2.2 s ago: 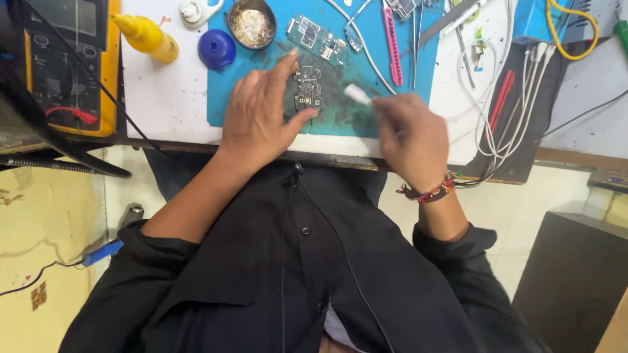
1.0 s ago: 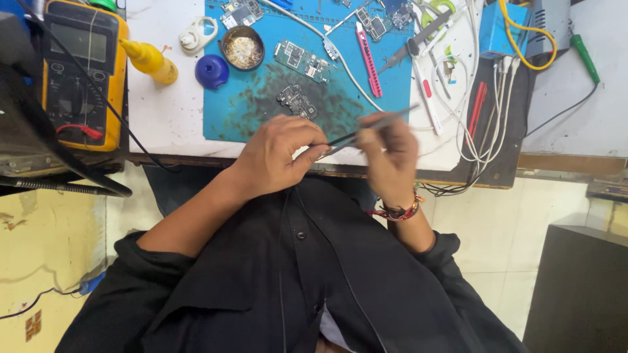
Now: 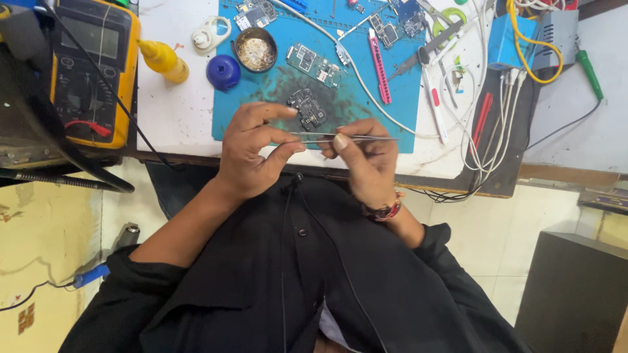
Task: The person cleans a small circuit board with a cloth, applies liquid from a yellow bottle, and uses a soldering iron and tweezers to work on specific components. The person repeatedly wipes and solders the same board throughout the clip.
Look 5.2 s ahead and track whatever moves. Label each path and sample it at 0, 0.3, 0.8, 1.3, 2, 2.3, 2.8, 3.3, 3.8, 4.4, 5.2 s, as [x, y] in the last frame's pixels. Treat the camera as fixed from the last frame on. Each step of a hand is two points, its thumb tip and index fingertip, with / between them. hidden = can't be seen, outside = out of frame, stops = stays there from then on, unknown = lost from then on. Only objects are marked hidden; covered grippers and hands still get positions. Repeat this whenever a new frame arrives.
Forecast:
metal tweezers: [348, 138] [490, 132] [495, 183] [605, 281] [599, 309] [574, 262] [506, 150] [462, 73] [426, 31] [451, 14] outside
stained grey-blue cloth: hidden hidden hidden [536, 241] [498, 284] [506, 240] [473, 150] [440, 70] [403, 32] [397, 71] [484, 19]
left hand: [301, 149]/[292, 142] [332, 205]/[307, 210] [381, 285]/[379, 280] [442, 321]/[442, 314] [507, 260]/[512, 250] [514, 236]/[527, 229] [478, 143]/[488, 128] [449, 60]/[459, 47] [415, 3]/outside [381, 65]/[389, 54] outside
right hand: [345, 137]/[348, 132] [474, 126]/[481, 110] [480, 164]/[486, 161] [581, 269]/[606, 277] [624, 327]/[582, 282] [588, 239]/[520, 228] [492, 162]/[481, 149] [455, 93]/[441, 84] [402, 48]/[417, 43] [411, 66]/[404, 21] outside

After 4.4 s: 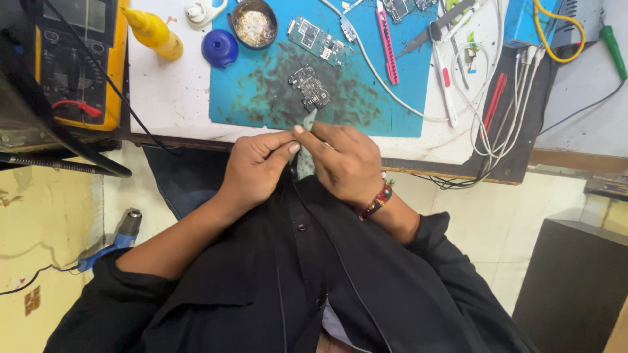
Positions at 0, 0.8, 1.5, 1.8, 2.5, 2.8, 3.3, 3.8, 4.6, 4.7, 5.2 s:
small black circuit board: [309, 87] [309, 87] [309, 87] [309, 87] [309, 87] [309, 87] [309, 87] [309, 87] [233, 92] [238, 98] [250, 116]
metal tweezers: [346, 108] [378, 85] [357, 65] [349, 62] [337, 64] [329, 64] [324, 76] [315, 94] [304, 122] [306, 123] [310, 138]
stained grey-blue cloth: [305, 152] [387, 99] [352, 72] [346, 70] [331, 75] [321, 76] [315, 86] [305, 106] [293, 130] [297, 132] [301, 146]
yellow squeeze bottle: [155, 34] [155, 34] outside outside [241, 23] [241, 27] outside [116, 20] [119, 77] stops
left hand: [296, 145]/[305, 133] [204, 69]/[155, 44] outside outside [234, 37]/[248, 19] [233, 39]/[245, 26] [156, 20]/outside [149, 48]/[84, 11] [270, 123]/[245, 59] [272, 128]/[246, 66] [278, 138]/[255, 81]
right hand: [316, 148]/[297, 126] [358, 80]/[355, 73] [328, 54]/[326, 48] [321, 51]/[319, 46] [311, 55]/[311, 52] [303, 57]/[303, 51] [298, 70]/[296, 63] [294, 86]/[292, 78] [281, 113]/[284, 101] [281, 117]/[283, 106] [287, 130]/[290, 121]

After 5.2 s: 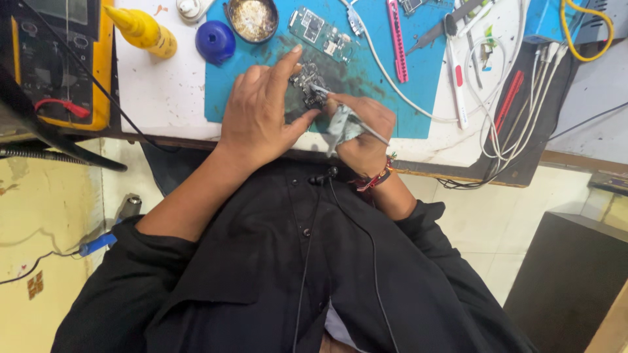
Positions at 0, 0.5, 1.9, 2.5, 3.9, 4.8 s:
small black circuit board: [310, 85] [313, 96] [308, 95] [307, 91] [300, 66] [294, 52]
metal tweezers: [353, 116] [355, 128] [351, 126] [351, 122] [361, 95] [345, 83]
stained grey-blue cloth: [342, 126] [344, 135] [340, 130] [339, 126] [348, 98] [332, 92]
left hand: [313, 115]/[296, 45] [315, 125]/[300, 59] [311, 125]/[296, 62] [310, 122]/[297, 57] [308, 99]/[286, 26] [296, 79]/[283, 29]
right hand: [327, 106]/[331, 96] [331, 113]/[333, 106] [328, 111]/[330, 105] [329, 106]/[330, 102] [335, 72]/[334, 69] [314, 72]/[321, 64]

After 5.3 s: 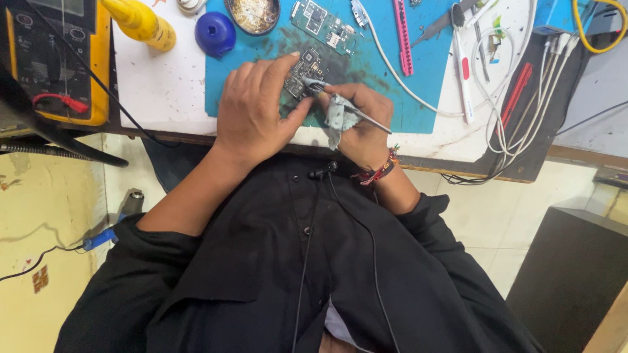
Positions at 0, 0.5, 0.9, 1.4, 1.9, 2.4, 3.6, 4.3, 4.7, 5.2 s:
small black circuit board: [305, 74] [304, 72] [303, 68] [297, 68] [294, 68] [293, 70] [293, 83] [291, 86] [292, 88] [291, 94]
metal tweezers: [353, 109] [352, 105] [350, 105] [347, 105] [343, 106] [340, 106] [340, 119] [335, 123] [337, 122] [335, 130]
stained grey-blue cloth: [339, 117] [338, 113] [336, 111] [334, 111] [329, 110] [326, 110] [324, 124] [318, 125] [321, 125] [321, 136]
left hand: [306, 102]/[295, 55] [305, 100]/[294, 50] [304, 98]/[293, 46] [300, 98]/[286, 47] [296, 98]/[283, 47] [295, 100]/[282, 50] [296, 110]/[284, 63] [294, 114]/[281, 67] [294, 115]/[280, 71] [291, 121]/[278, 78]
right hand: [320, 97]/[330, 89] [321, 92]/[329, 85] [320, 90]/[327, 84] [314, 91]/[323, 86] [310, 91]/[319, 85] [308, 94]/[315, 85] [306, 106]/[313, 94] [304, 106]/[312, 98] [305, 109]/[313, 99] [303, 117]/[312, 109]

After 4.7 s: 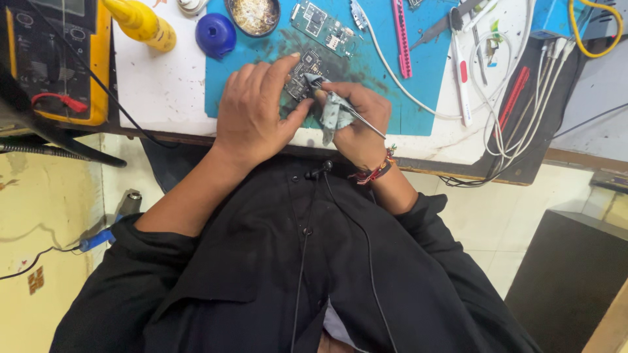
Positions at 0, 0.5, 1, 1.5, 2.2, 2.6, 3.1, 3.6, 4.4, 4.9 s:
small black circuit board: [306, 75] [304, 81] [302, 86] [301, 89] [304, 88] stops
metal tweezers: [350, 110] [348, 119] stops
stained grey-blue cloth: [335, 114] [334, 125] stops
left hand: [307, 103]/[295, 56] [304, 110]/[294, 64] [303, 113]/[292, 68] [303, 114]/[292, 71] [305, 114]/[294, 70] stops
right hand: [319, 97]/[327, 87] [316, 105]/[325, 97] [315, 107]/[324, 102] [317, 109]/[323, 102] [320, 107]/[328, 101] [315, 110]/[325, 103] stops

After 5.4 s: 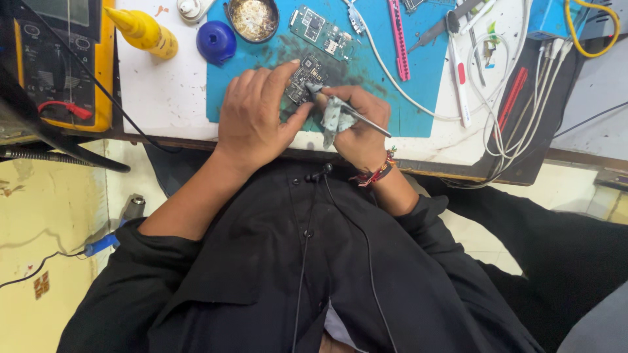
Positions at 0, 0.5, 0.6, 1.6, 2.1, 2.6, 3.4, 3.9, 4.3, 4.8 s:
metal tweezers: [353, 113] [356, 108] [357, 107] [384, 100] [425, 90] [471, 79] [387, 113] [355, 115] stops
stained grey-blue cloth: [336, 119] [338, 114] [340, 113] [354, 106] [396, 110] [335, 0] hidden hidden hidden hidden
left hand: [306, 107]/[295, 63] [308, 102]/[296, 57] [310, 101]/[298, 55] [314, 134]/[298, 132] [343, 126]/[330, 129] [328, 30]/outside [313, 96]/[304, 34] [311, 106]/[296, 52] stops
right hand: [316, 102]/[324, 94] [320, 98]/[327, 89] [321, 96]/[329, 88] [375, 92]/[355, 99] [445, 91]/[409, 95] [513, 89]/[483, 84] [364, 98]/[371, 89] [333, 102]/[339, 92] stops

